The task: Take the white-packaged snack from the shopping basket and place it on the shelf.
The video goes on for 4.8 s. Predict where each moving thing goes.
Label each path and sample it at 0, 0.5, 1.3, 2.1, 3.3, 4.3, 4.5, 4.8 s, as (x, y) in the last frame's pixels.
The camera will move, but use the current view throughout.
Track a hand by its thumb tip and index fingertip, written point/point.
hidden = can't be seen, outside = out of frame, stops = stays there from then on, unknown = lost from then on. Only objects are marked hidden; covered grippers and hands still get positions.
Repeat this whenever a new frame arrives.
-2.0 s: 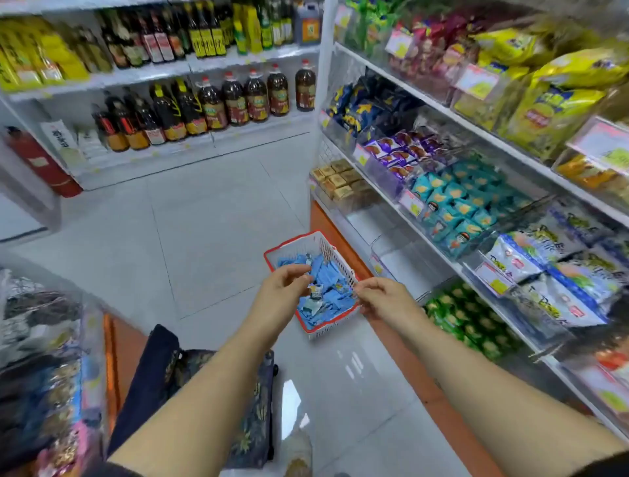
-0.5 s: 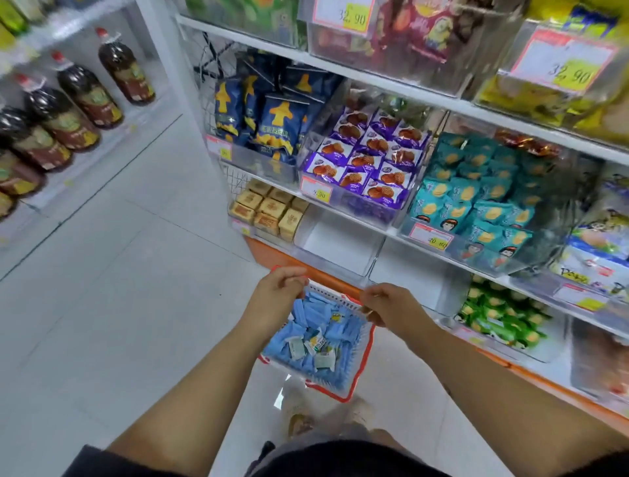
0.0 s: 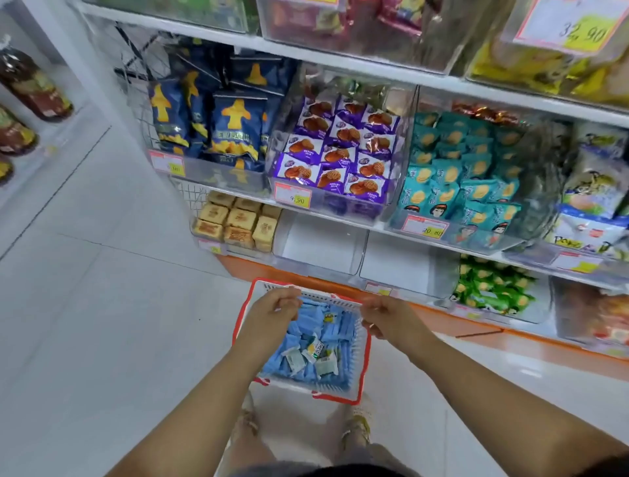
white and green snack packet: (314, 350) (314, 350) (310, 350) (306, 309) (311, 279) (292, 254) stops
left hand: (295, 302)/(302, 297) (251, 300)/(257, 297) (295, 334)/(294, 335) (304, 322)/(305, 305) (277, 288)/(278, 270) (273, 258)/(279, 246) stops
right hand: (363, 312)/(360, 316) (301, 333)/(299, 336) (317, 348)/(303, 340) (307, 316)/(308, 305) (313, 280)/(317, 269) (296, 245)/(292, 248) (294, 245)/(295, 249) (292, 246)/(294, 256)

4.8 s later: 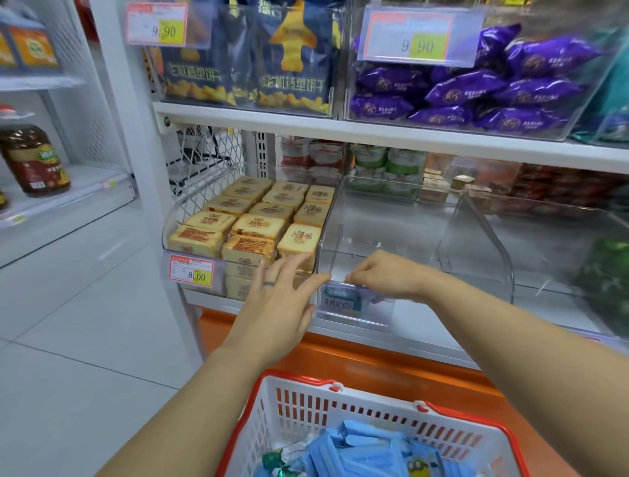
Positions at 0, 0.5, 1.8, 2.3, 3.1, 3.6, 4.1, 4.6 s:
white and green snack packet: outside outside outside outside outside outside (433, 281) (414, 282)
left hand: (313, 305)/(327, 271) (312, 303)/(326, 268) (319, 312)/(332, 268) (347, 441)/(361, 419) outside (443, 457)/(443, 440) (401, 293)/(401, 284) (358, 266)/(378, 257)
right hand: (347, 278)/(351, 302) (352, 269)/(355, 293) (351, 272)/(349, 288) (427, 425)/(419, 424) outside (463, 443)/(424, 451) (416, 302)/(410, 282) (418, 292)/(417, 280)

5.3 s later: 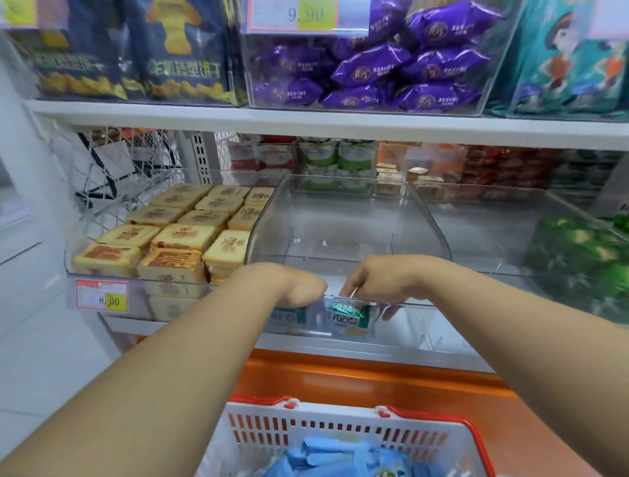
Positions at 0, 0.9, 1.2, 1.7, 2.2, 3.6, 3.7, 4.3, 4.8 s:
white and green snack packet: hidden hidden hidden hidden hidden outside outside (474, 426) (403, 278)
left hand: (320, 283)/(307, 289) (312, 282)/(307, 301) (314, 283)/(311, 298) (315, 289)/(299, 314) (316, 291)/(322, 293) outside outside (373, 327)/(379, 372) (361, 283)/(353, 284)
right hand: (356, 298)/(340, 309) (339, 293)/(325, 310) (342, 290)/(339, 309) (335, 287)/(354, 309) (345, 281)/(354, 294) (391, 474)/(373, 464) (406, 474)/(380, 450) (423, 408)/(437, 374) (409, 267)/(395, 262)

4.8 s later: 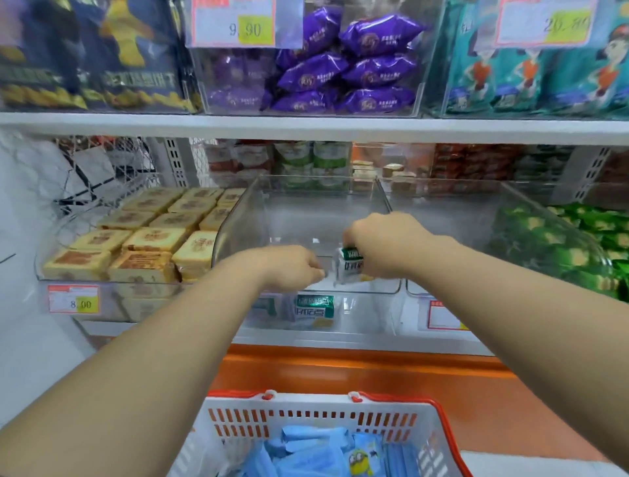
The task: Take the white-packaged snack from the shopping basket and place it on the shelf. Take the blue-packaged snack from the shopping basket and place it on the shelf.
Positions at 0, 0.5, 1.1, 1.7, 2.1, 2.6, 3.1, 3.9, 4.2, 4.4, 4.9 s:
white and green snack packet: (352, 265) (362, 298) (364, 312) (362, 311) (365, 309) (364, 313) (359, 312) (361, 309) (365, 303) stops
left hand: (326, 273)/(322, 275) (328, 278)/(312, 288) (310, 275)/(307, 294) (314, 278)/(318, 287) (309, 275)/(308, 291) (306, 275)/(306, 290) (308, 274)/(302, 293) (310, 271)/(308, 285) (314, 282)/(324, 266) (311, 399)/(318, 382) outside/(318, 472)
right hand: (370, 256)/(357, 252) (359, 296)/(362, 284) (350, 302)/(350, 297) (348, 277)/(349, 284) (337, 274)/(352, 292) (342, 277)/(351, 298) (341, 277)/(349, 298) (339, 267)/(346, 288) (344, 287)/(336, 280) (368, 409)/(359, 404) (364, 455)/(369, 418)

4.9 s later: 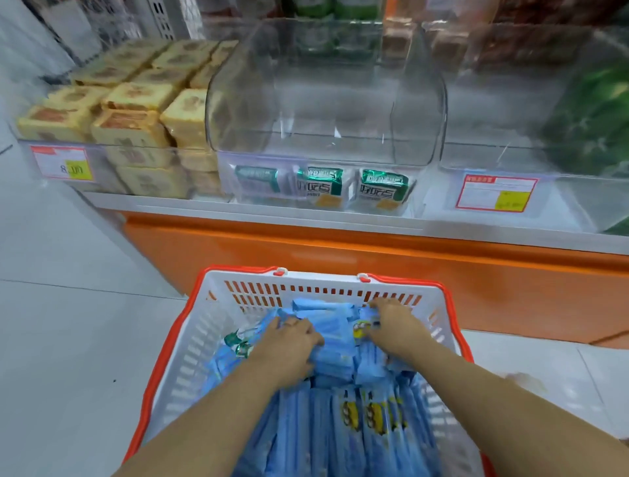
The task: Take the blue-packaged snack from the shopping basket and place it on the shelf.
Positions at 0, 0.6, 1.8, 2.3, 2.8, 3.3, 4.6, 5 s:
blue cartoon snack packet: (363, 329) (373, 358) (474, 159) (453, 206) (457, 201) stops
blue cartoon snack packet: hidden hidden hidden hidden hidden hidden (470, 211) outside
left hand: (309, 361)/(321, 339) (318, 355)/(327, 338) (433, 158)/(441, 139) (429, 168)/(439, 161) (410, 178)/(426, 164) (292, 348)/(300, 333) (449, 232)/(478, 171) (579, 142)/(597, 87)
right hand: (362, 329)/(370, 302) (391, 359)/(399, 360) (480, 185)/(480, 159) (440, 202)/(440, 202) (457, 155)/(450, 173) (401, 348)/(391, 334) (453, 222)/(435, 198) (584, 125)/(585, 115)

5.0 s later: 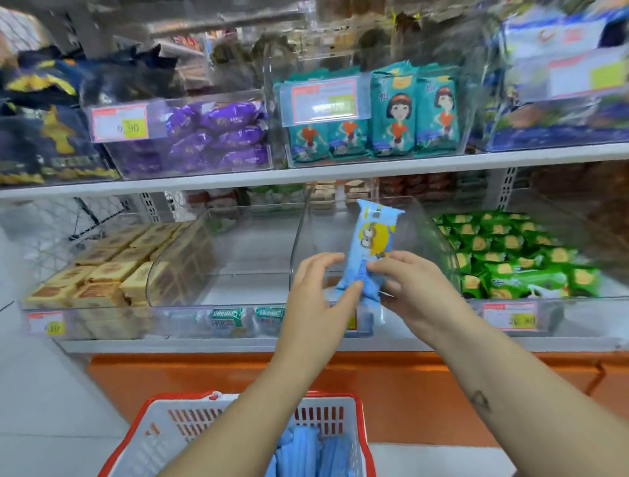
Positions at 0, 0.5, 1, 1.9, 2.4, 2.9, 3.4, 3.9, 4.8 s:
blue cartoon snack packet: (370, 249) (409, 233) (419, 292) (403, 323) (416, 317) stops
blue cartoon snack packet: hidden hidden hidden hidden hidden (336, 444) (332, 460) (325, 463) (306, 269)
left hand: (358, 285)/(348, 257) (397, 269)/(386, 256) (396, 326)/(393, 306) (387, 326)/(393, 317) (399, 291)/(406, 280) (289, 382)/(301, 373) outside/(256, 467) outside/(254, 476) (318, 306)/(314, 307)
right hand: (365, 272)/(366, 266) (417, 241)/(418, 241) (438, 245)/(442, 236) (427, 251)/(434, 239) (432, 250)/(436, 236) (334, 369)/(330, 365) outside/(330, 465) (334, 452)/(325, 443) (300, 301)/(318, 259)

